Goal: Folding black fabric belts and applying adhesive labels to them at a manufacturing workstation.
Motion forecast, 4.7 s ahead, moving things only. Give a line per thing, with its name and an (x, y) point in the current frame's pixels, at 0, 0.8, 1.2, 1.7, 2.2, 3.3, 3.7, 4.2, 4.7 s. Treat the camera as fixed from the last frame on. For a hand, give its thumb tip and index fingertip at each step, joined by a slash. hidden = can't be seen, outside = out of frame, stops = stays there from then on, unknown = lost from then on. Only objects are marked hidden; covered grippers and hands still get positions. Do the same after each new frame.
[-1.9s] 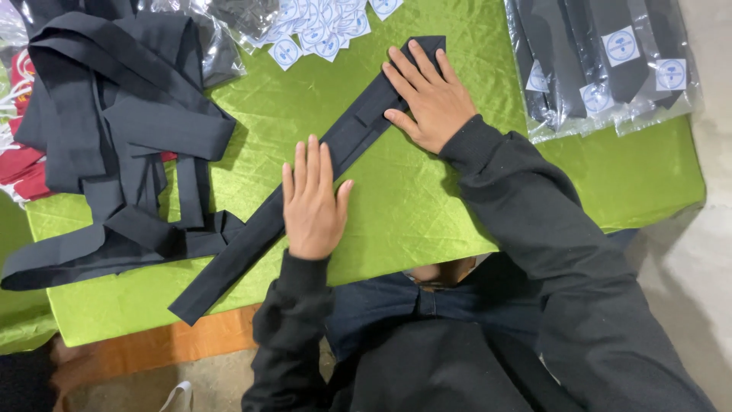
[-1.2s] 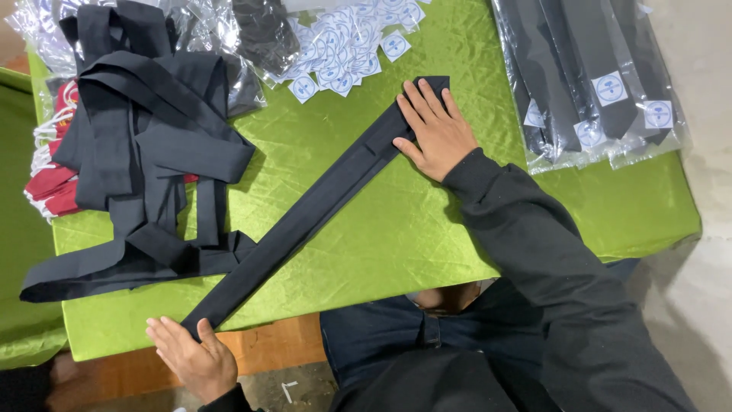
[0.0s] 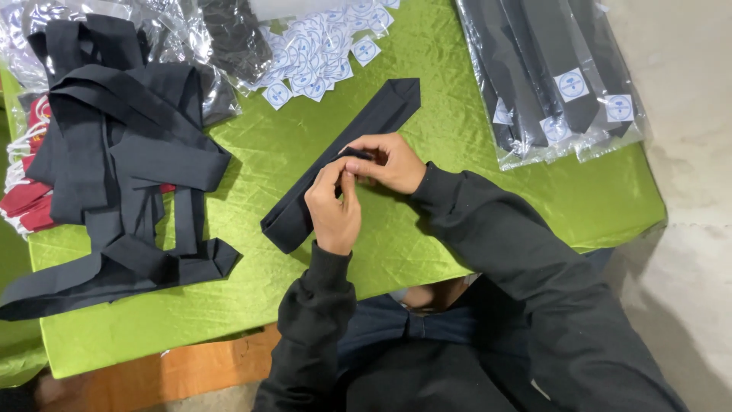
black fabric necktie: (341, 160) (343, 162) (362, 155) (368, 169) (404, 177) (405, 164) (405, 174) (401, 164) (403, 148)
left hand: (343, 167)/(350, 159) (301, 231)/(308, 186) (304, 223)/(310, 199) (324, 244)/(322, 223) (406, 177)/(404, 155) (403, 142)/(410, 118) (403, 151)/(412, 125) (401, 130)/(406, 115) (401, 128)/(402, 120)
right hand: (347, 161)/(341, 155) (360, 159)/(350, 135) (355, 169)/(341, 160) (406, 107)/(407, 84) (404, 95)/(437, 38) (422, 77)/(402, 84) (423, 73)/(395, 107) (398, 93)/(410, 110) (419, 76)/(410, 113)

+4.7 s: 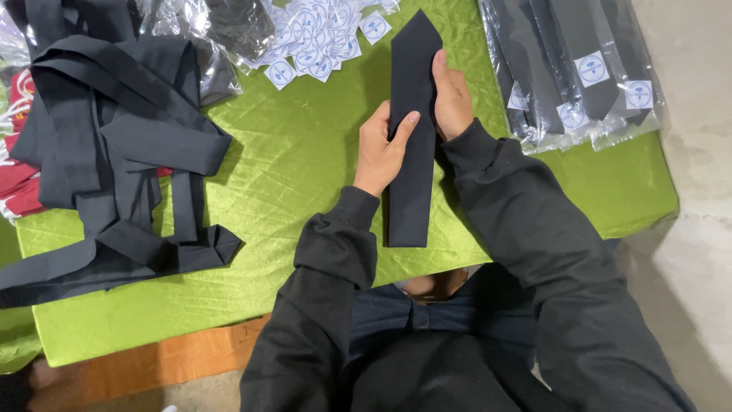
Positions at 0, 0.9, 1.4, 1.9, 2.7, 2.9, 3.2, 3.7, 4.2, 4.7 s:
black fabric necktie: (413, 133) (415, 94) (405, 69) (393, 70) stops
left hand: (412, 112)/(412, 103) (413, 118)/(404, 84) (403, 126)/(389, 79) (392, 115)/(387, 83) (389, 103)/(389, 82) (368, 96)/(387, 97) (367, 97)/(376, 97) (363, 101)/(375, 103) (346, 100)/(364, 110) (356, 99)/(373, 104)
right hand: (433, 56)/(420, 96) (420, 66)/(401, 86) (400, 83)/(397, 69) (405, 80)/(396, 62) (409, 77)/(405, 98) (408, 78)/(417, 105) (409, 78)/(416, 104) (409, 78)/(396, 91) (412, 76)/(416, 100) (410, 78)/(408, 100)

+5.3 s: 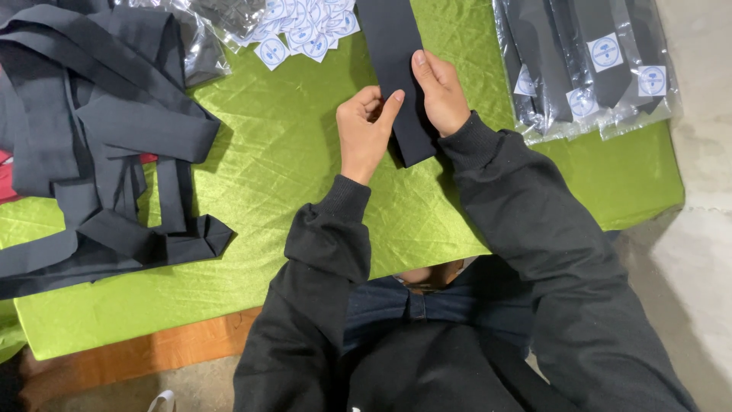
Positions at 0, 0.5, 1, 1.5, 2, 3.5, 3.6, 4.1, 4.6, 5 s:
black fabric necktie: (395, 53) (396, 54) (394, 54) (397, 52) (407, 50) (360, 47) (358, 47) (357, 47) (356, 48) (366, 48)
left hand: (395, 90)/(375, 106) (353, 79)/(380, 82) (333, 82)/(357, 97) (336, 84)/(328, 86) (378, 83)/(377, 107) (356, 77)/(357, 112) (354, 77)/(358, 109) (355, 77)/(350, 114) stops
right hand: (417, 54)/(422, 83) (412, 55)/(404, 81) (411, 57)/(418, 87) (414, 54)/(390, 64) (426, 46)/(401, 49) (406, 64)/(396, 72) (387, 86)/(384, 57) (406, 65)/(393, 86) (424, 50)/(419, 61) (400, 70)/(384, 80)

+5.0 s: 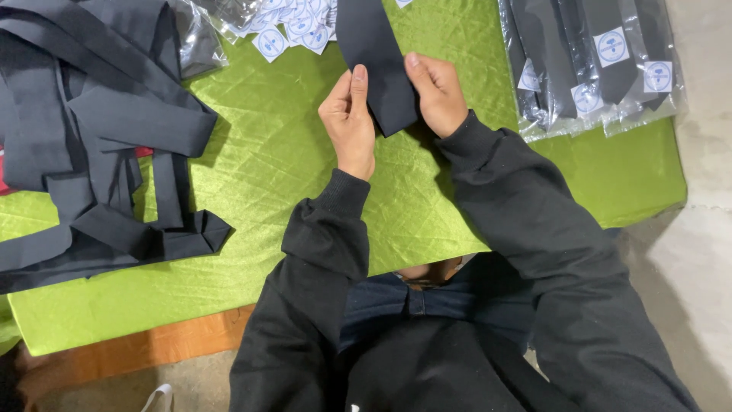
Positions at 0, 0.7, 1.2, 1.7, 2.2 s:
black fabric necktie: (368, 40) (415, 87) (389, 125) (392, 141) (384, 133)
white label with blue logo: (404, 2) (404, 2) (404, 2) (404, 2) (456, 37)
left hand: (357, 70)/(354, 107) (399, 131)/(391, 127) (334, 221)/(329, 190) (383, 102)/(363, 73) (369, 92)/(349, 58)
right hand: (403, 63)/(386, 73) (410, 54)/(404, 53) (419, 41)/(419, 43) (411, 57)/(410, 32) (472, 23)/(485, 46)

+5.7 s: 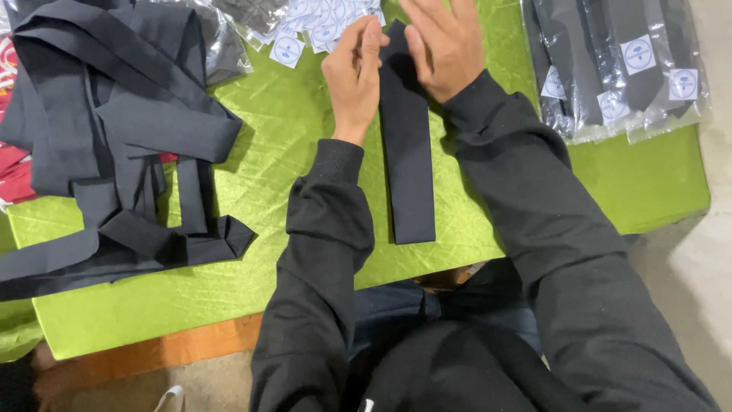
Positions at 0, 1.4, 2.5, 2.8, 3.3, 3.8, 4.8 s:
black fabric necktie: (407, 135) (411, 135) (411, 133) (410, 124) (426, 126) (427, 132) (430, 132)
white label with blue logo: hidden (404, 56) (407, 59) (405, 46) (409, 52) (411, 60) (416, 66)
left hand: (368, 30)/(378, 24) (387, 56)/(383, 60) (401, 70)/(387, 72) (395, 62)/(382, 57) (405, 66)/(379, 35) (396, 57)/(399, 48) (402, 61)/(402, 53)

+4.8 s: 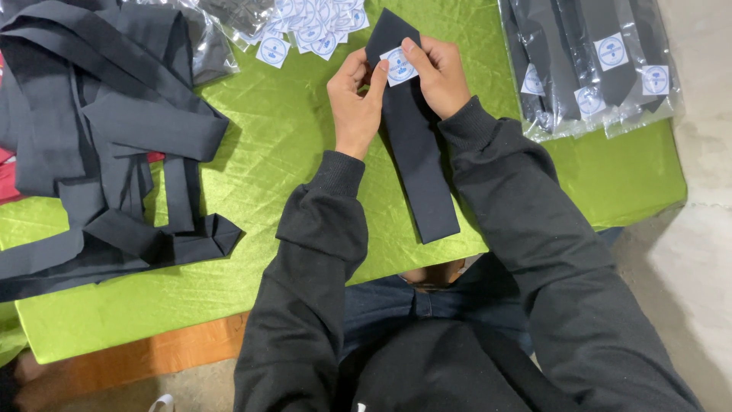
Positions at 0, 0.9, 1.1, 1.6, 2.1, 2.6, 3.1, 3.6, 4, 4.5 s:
black fabric necktie: (414, 129) (411, 131) (412, 131) (414, 149) (414, 140) (411, 136) stops
white label with blue logo: (399, 65) (397, 68) (398, 67) (392, 83) (400, 70) (398, 68) (400, 67) (402, 65) stops
clear plastic sleeve: hidden (259, 17) (303, 15) (359, 21) (368, 17) (373, 19) (377, 20) (377, 26) (383, 25) (385, 28)
left hand: (385, 61)/(386, 53) (289, 36)/(292, 44) (311, 31)/(306, 24) (346, 27)/(329, 18) (355, 32)/(344, 22) (363, 46)/(357, 22) (371, 63)/(371, 33) (374, 79)/(369, 23) (387, 56)/(384, 23) (389, 62)/(385, 21)
right hand: (405, 43)/(406, 70) (401, 45)/(410, 73) (402, 44)/(413, 75) (388, 63)/(411, 91) (398, 49)/(411, 80) (398, 48)/(405, 75) (402, 45)/(405, 54) (402, 48)/(401, 28) (406, 47)/(406, 26) (407, 45)/(406, 26)

